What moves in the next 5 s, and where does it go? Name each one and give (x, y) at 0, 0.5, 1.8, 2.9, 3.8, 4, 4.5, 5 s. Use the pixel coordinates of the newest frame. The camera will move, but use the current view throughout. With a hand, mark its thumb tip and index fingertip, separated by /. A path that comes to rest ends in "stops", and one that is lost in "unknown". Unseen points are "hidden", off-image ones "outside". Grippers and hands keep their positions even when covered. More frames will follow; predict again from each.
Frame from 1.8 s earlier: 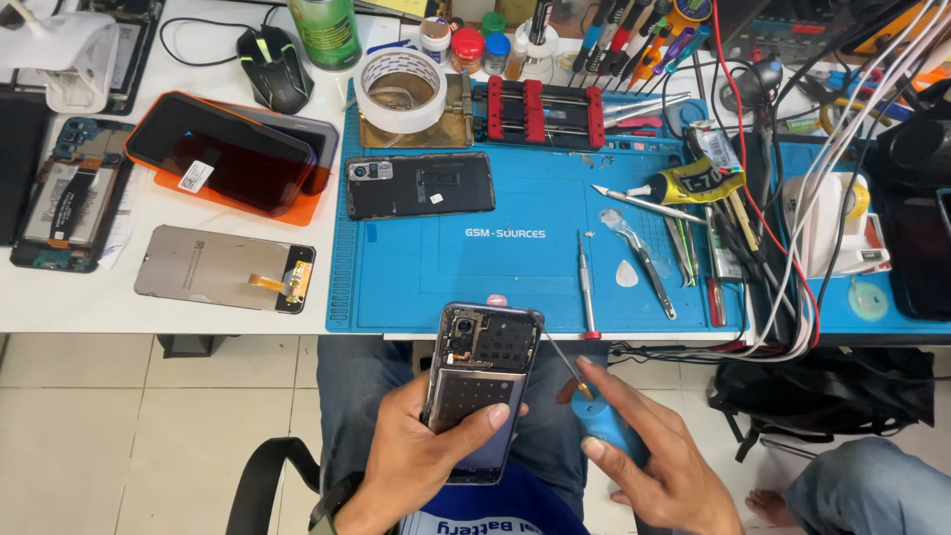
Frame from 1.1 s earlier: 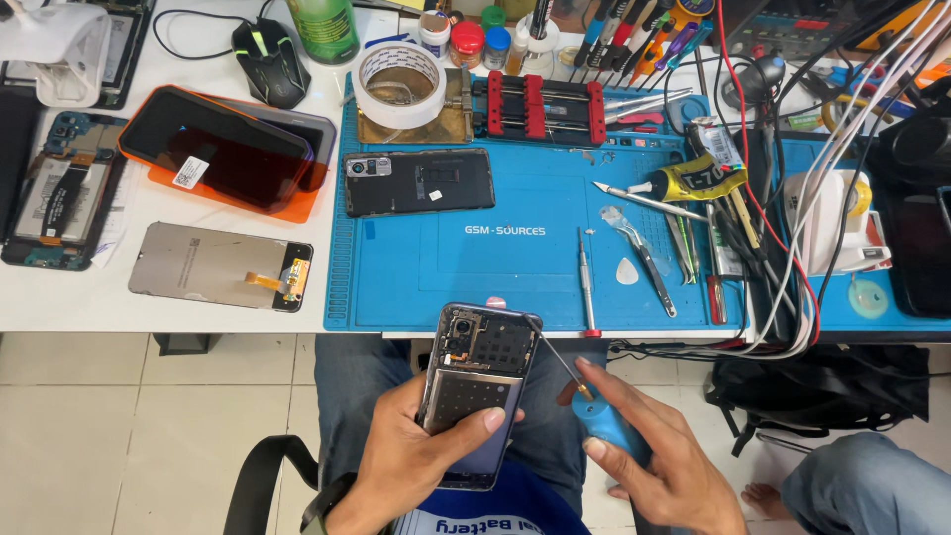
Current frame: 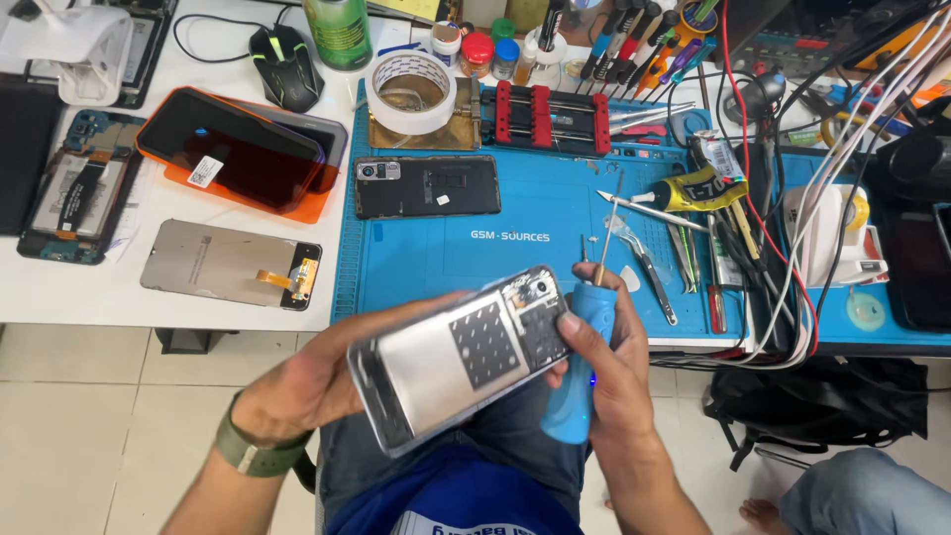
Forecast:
opened smartphone frame: (461, 360) (347, 253) (361, 275) (378, 278) (442, 254) (450, 258) (459, 265) (464, 271)
blue electric glue remover tool: (582, 349) (507, 442) (538, 447) (552, 441) (598, 448) stops
left hand: (331, 343)/(465, 308) (312, 272)/(335, 173) (336, 292)/(356, 193) (350, 291)/(382, 200) (470, 243)/(474, 220) (482, 249)/(482, 222) (495, 260)/(495, 241) (497, 263)/(500, 246)
right hand: (564, 328)/(576, 279) (498, 464)/(509, 376) (526, 466)/(521, 382) (540, 457)/(537, 380) (584, 470)/(571, 389) stops

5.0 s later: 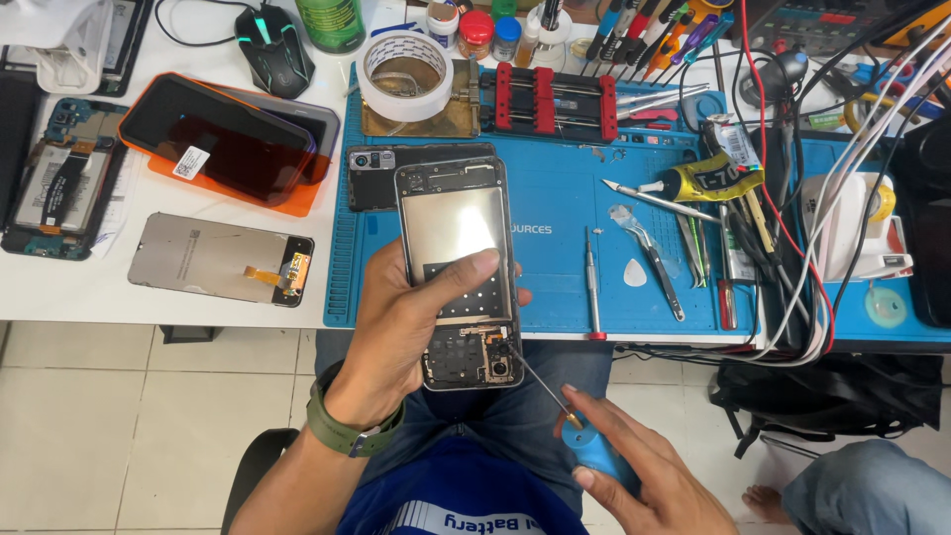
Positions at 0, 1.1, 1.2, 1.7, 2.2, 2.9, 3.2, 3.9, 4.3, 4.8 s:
opened smartphone frame: (459, 273) (479, 300) (468, 292) (459, 285) (453, 296) (448, 295) (456, 300) (474, 310) (491, 331) (490, 337)
left hand: (494, 267)/(498, 247) (516, 298)/(521, 281) (504, 287)/(510, 267) (493, 282)/(495, 267) (488, 294)/(487, 270) (482, 292)/(482, 273) (490, 297)/(492, 280) (510, 309)/(509, 287) (527, 326)/(531, 317) (525, 332)/(531, 318)

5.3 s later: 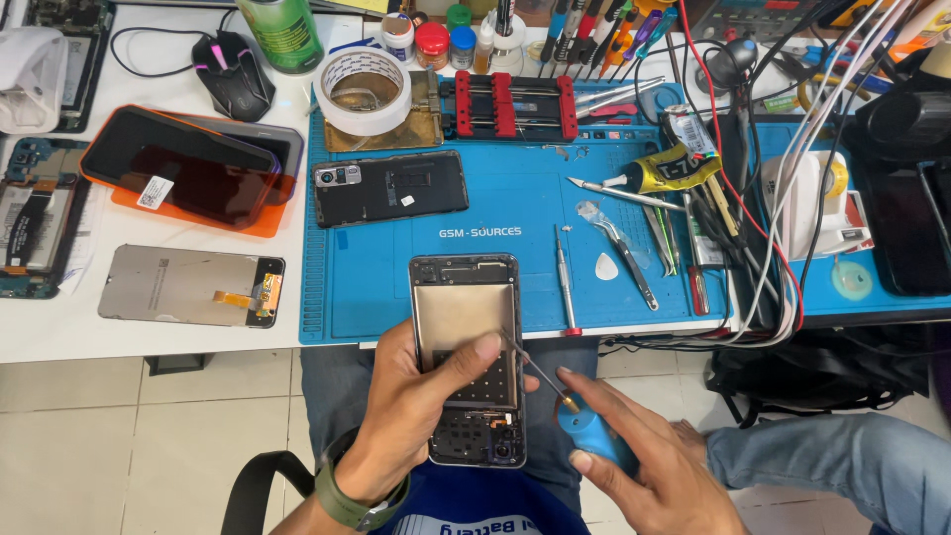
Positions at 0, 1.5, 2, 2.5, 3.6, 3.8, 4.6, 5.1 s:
opened smartphone frame: (468, 361) (460, 371) (473, 380) (477, 385) (474, 390) (474, 398) (475, 410) (472, 411)
blue electric glue remover tool: (594, 437) (576, 467) (584, 466) (593, 465) (592, 455) (590, 444) (591, 427) (588, 421)
left hand: (499, 348)/(512, 339) (485, 355)/(501, 332) (496, 365)/(502, 342) (499, 354)/(517, 329) (498, 364)/(515, 339) (501, 376)/(516, 356) (505, 389)/(520, 365) (504, 387)/(520, 366)
right hand: (579, 458)/(570, 378) (561, 495)/(565, 418) (571, 485)/(571, 413) (582, 487)/(572, 409) (577, 480)/(566, 400) (577, 466)/(571, 386) (580, 451)/(576, 370) (573, 444)/(569, 364)

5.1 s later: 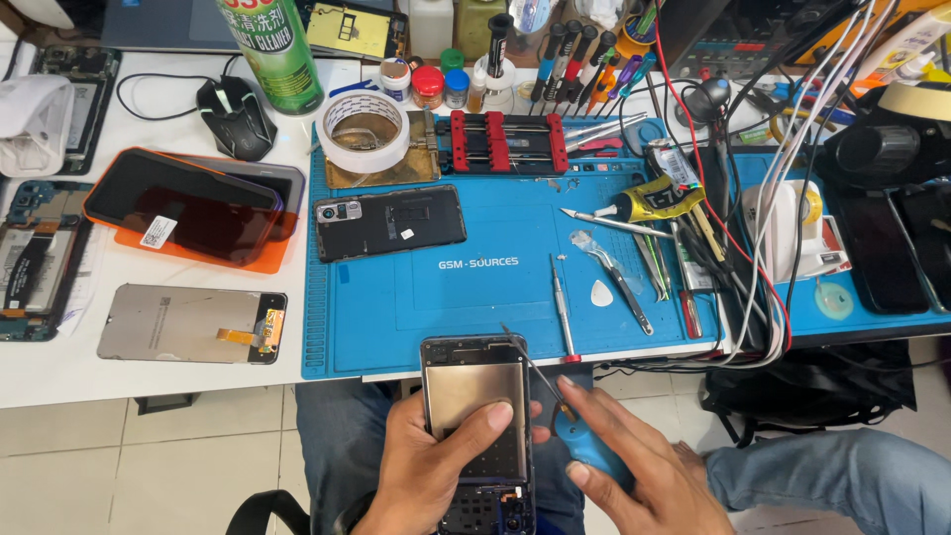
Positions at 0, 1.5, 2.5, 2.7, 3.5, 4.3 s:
opened smartphone frame: (477, 440) (467, 453) (462, 455) (463, 458) (465, 467) (467, 469)
blue electric glue remover tool: (590, 446) (650, 466) (645, 466) (639, 459) (657, 471) (658, 487)
left hand: (508, 414)/(521, 392) (509, 443)/(523, 434) (502, 440)/(515, 435) (504, 442)/(517, 431) (505, 457)/(518, 444) (509, 460)/(519, 458)
right hand: (577, 469)/(569, 389) (640, 492)/(600, 415) (634, 493)/(597, 419) (629, 486)/(593, 413) (649, 500)/(613, 422) (651, 515)/(604, 433)

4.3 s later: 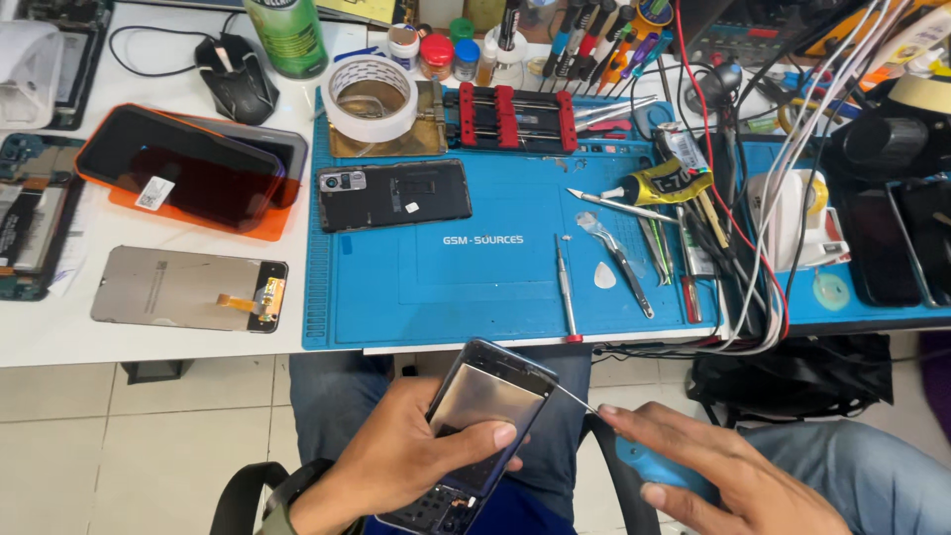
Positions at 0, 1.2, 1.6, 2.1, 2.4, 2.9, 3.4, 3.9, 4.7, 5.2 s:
opened smartphone frame: (470, 443) (469, 447) (472, 455) (469, 449) (468, 446) (464, 439) (392, 275) (311, 257) (350, 279) (356, 279)
blue electric glue remover tool: (655, 465) (657, 465) (663, 439) (651, 449) (640, 449) (616, 375) (518, 324) (496, 431) (509, 422) (515, 420)
left hand: (512, 434)/(521, 433) (512, 441)/(524, 439) (522, 455)/(528, 460) (516, 445)/(524, 454) (517, 443)/(518, 457) (529, 438)/(476, 441) (307, 395)/(426, 203) (316, 282)/(329, 176) (368, 304)/(379, 205) (377, 310)/(386, 203)
right hand: (648, 491)/(602, 412) (645, 487)/(598, 414) (656, 463)/(623, 391) (638, 468)/(595, 402) (628, 468)/(583, 403) (571, 418)/(579, 307) (505, 281)/(531, 252) (476, 449)/(491, 363) (489, 438)/(501, 353) (495, 432)/(506, 349)

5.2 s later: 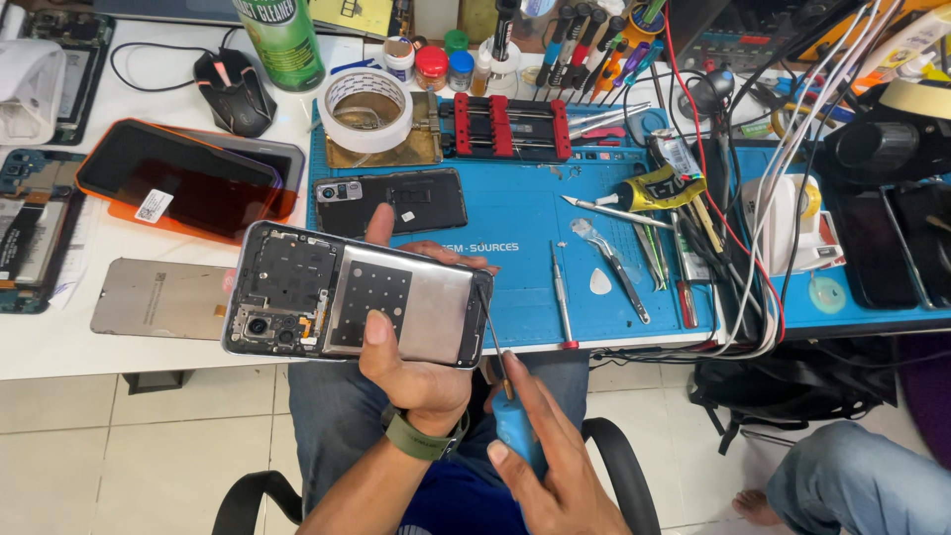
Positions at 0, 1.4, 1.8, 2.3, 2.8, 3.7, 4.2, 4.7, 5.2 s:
opened smartphone frame: (358, 294) (311, 305) (322, 318) (332, 326) (333, 336) (332, 356) (349, 342) (353, 337) (377, 318)
blue electric glue remover tool: (517, 431) (512, 412) (506, 426) (521, 423) (531, 428) (541, 445) (551, 447) (549, 459) (548, 494)
left hand: (378, 325)/(387, 218) (347, 306)/(337, 236) (368, 322)/(354, 245) (379, 332)/(368, 255) (379, 345)/(373, 267) (385, 368)/(380, 285) (391, 354)/(401, 276) (395, 348)/(405, 272) (312, 349)/(407, 271)
right hand: (496, 444)/(508, 360) (498, 430)/(490, 355) (494, 441)/(489, 362) (509, 442)/(504, 363) (522, 446)/(515, 369) (530, 466)/(524, 386) (544, 471)/(537, 392) (538, 479)/(530, 402) (530, 514)/(515, 432)

